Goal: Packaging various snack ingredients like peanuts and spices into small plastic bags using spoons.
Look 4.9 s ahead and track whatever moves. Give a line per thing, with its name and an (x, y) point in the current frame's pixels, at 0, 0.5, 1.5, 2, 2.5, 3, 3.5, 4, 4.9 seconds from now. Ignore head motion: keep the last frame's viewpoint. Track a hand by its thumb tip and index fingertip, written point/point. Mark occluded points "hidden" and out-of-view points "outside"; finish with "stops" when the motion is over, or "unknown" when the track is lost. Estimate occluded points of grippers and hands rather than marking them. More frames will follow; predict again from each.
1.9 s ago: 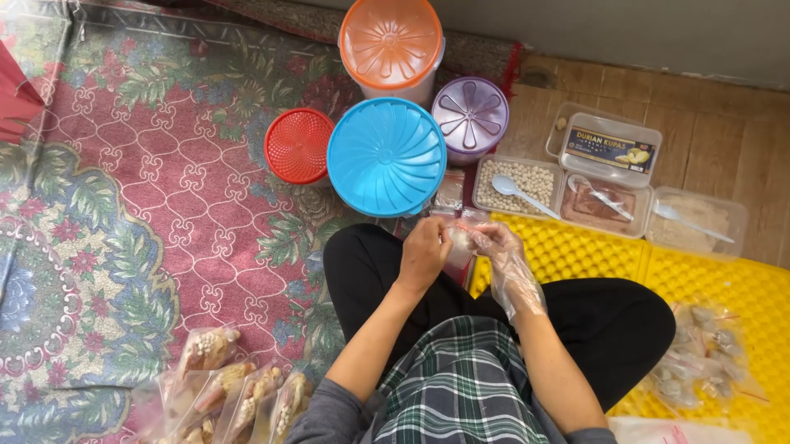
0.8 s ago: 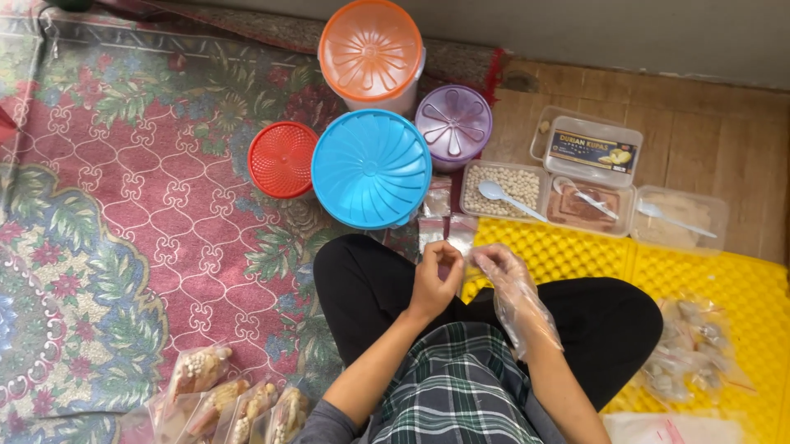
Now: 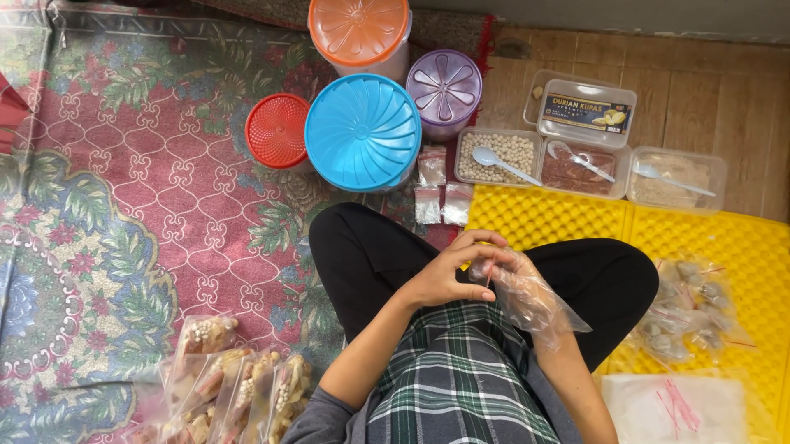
small zip bag for chili flakes: (479, 271) (484, 255) (481, 255) (479, 254) (475, 247) (481, 236) (470, 225) (482, 224) (482, 230)
clear lid with durian label: (586, 113) (586, 113) (586, 113) (586, 113) (586, 113) (586, 113) (586, 113) (571, 106) (574, 100)
left hand: (496, 303)/(510, 258) (494, 275)/(493, 230) (495, 264)/(494, 237) (495, 264)/(493, 237) (492, 264)/(492, 228) (493, 250)/(494, 220) (489, 235)/(482, 208) (495, 234)/(490, 206) (494, 240)/(491, 213)
right hand: (487, 266)/(485, 273) (494, 256)/(498, 251) (492, 249)/(497, 250) (489, 250)/(476, 254) (491, 243)/(487, 253) (497, 232)/(494, 235) (627, 137)/(639, 126) (611, 120)/(629, 103) (573, 188)/(579, 189)

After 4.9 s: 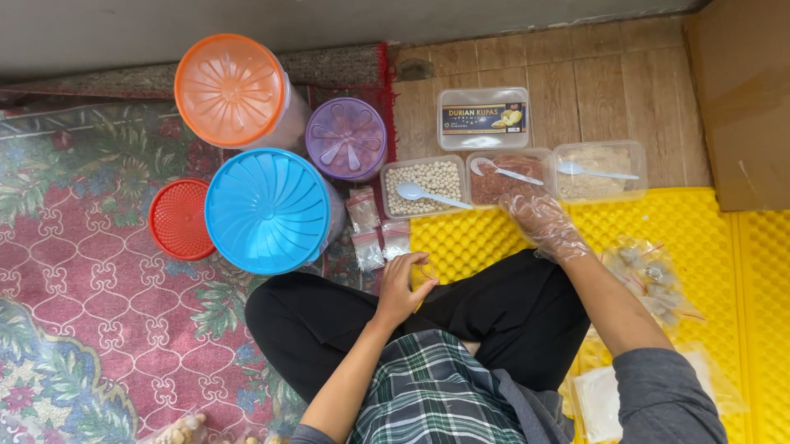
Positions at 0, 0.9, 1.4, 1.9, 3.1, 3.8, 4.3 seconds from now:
pale blue plastic spoon: (505, 171) (505, 171) (505, 171) (505, 171) (524, 165) (512, 166) (510, 161)
clear rectangular lid: (510, 176) (520, 131) (486, 114) stops
right hand: (502, 209)/(509, 209) (500, 160)/(507, 177) (505, 145)/(507, 135) (547, 187)/(550, 186) (543, 170)/(545, 169) (511, 172)/(512, 167) (507, 158)/(510, 152)

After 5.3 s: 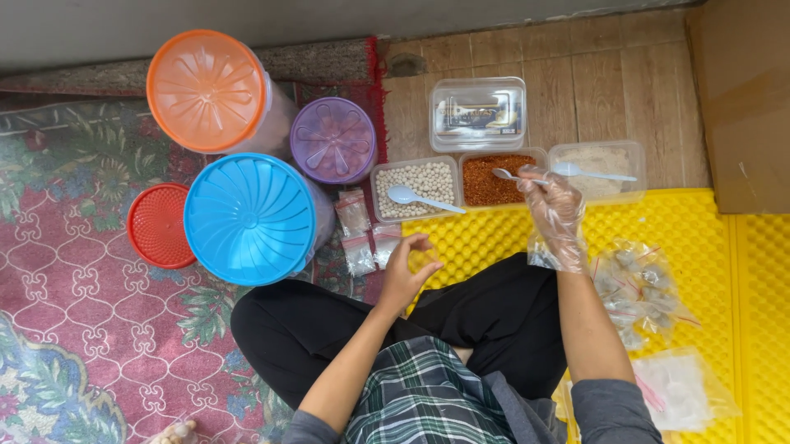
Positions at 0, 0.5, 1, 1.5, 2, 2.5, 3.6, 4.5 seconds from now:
small zip bag for chili flakes: (422, 258) (458, 192) (470, 181) (458, 181) (467, 181) (469, 178) (473, 175) (500, 177)
pale blue plastic spoon: (520, 178) (517, 187) (542, 174) (527, 174) (548, 176) (546, 172) (542, 176) (554, 175)
left hand: (442, 266)/(427, 237) (477, 203)/(464, 173) (484, 191)/(476, 163) (472, 189)/(462, 163) (482, 189)/(473, 163) (483, 187)/(476, 162) (484, 185)/(478, 159) (507, 187)/(503, 159)
right hand: (525, 180)/(521, 176) (523, 183)/(522, 181) (551, 176)/(549, 174) (533, 172)/(530, 168) (561, 171)/(556, 172) (557, 166)/(554, 168) (559, 168)/(556, 168) (578, 168)/(571, 169)

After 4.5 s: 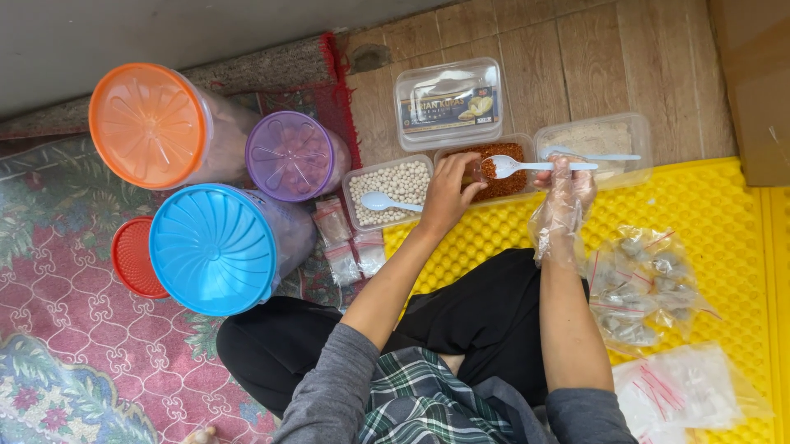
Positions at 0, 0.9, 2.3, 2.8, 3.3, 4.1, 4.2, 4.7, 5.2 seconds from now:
pale blue plastic spoon: (536, 166) (534, 167) (543, 167) (550, 165) (503, 178) (517, 168) (515, 170) (538, 165) (553, 170)
right hand: (563, 156)/(555, 157) (555, 163)/(546, 165) (569, 160)/(559, 162) (579, 158)/(568, 158) (506, 167)/(503, 174) (528, 163)/(522, 164) (524, 163)/(520, 163) (561, 157)/(557, 158) (584, 164)/(573, 166)

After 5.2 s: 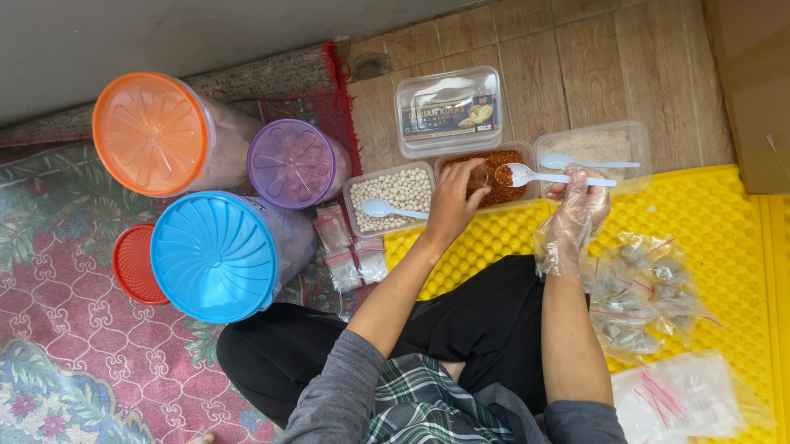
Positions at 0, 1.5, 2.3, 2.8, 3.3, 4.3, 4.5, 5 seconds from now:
small zip bag for chili flakes: (479, 179) (459, 173) (470, 177) (483, 181) (479, 178) (481, 192) (485, 195) (487, 196)
pale blue plastic spoon: (553, 178) (515, 177) (552, 175) (542, 177) (509, 190) (520, 169) stops
left hand: (488, 189)/(483, 159) (472, 182)/(457, 154) (481, 189)/(472, 159) (494, 192)/(486, 160) (491, 187)/(480, 154) (492, 193)/(478, 170) (489, 195)/(483, 176) (486, 195)/(483, 181)
right hand: (585, 171)/(573, 173) (525, 172)/(519, 174) (577, 165)/(570, 167) (568, 169)/(558, 173) (516, 198)/(511, 192) (502, 200)/(513, 208) (497, 197)/(509, 206) (491, 203)/(514, 170)

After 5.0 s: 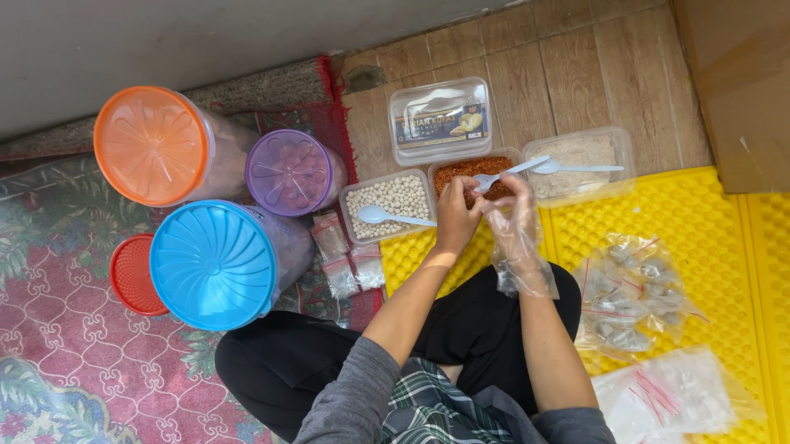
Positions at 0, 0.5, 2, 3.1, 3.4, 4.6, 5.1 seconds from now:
small zip bag for chili flakes: (479, 200) (481, 198) (475, 211) (479, 198) (482, 197) (480, 209) (477, 217)
left hand: (478, 199)/(475, 185) (480, 200)/(476, 186) (483, 225)/(478, 215) (478, 212)/(474, 207) (478, 214)/(472, 210) (483, 209)/(483, 201) (481, 203)/(480, 197)
right hand: (482, 207)/(504, 174) (484, 193)/(498, 179) (494, 199)/(497, 200) (491, 198)/(499, 182) (481, 213)/(494, 209) (473, 209)/(483, 204) (473, 206)/(482, 204)

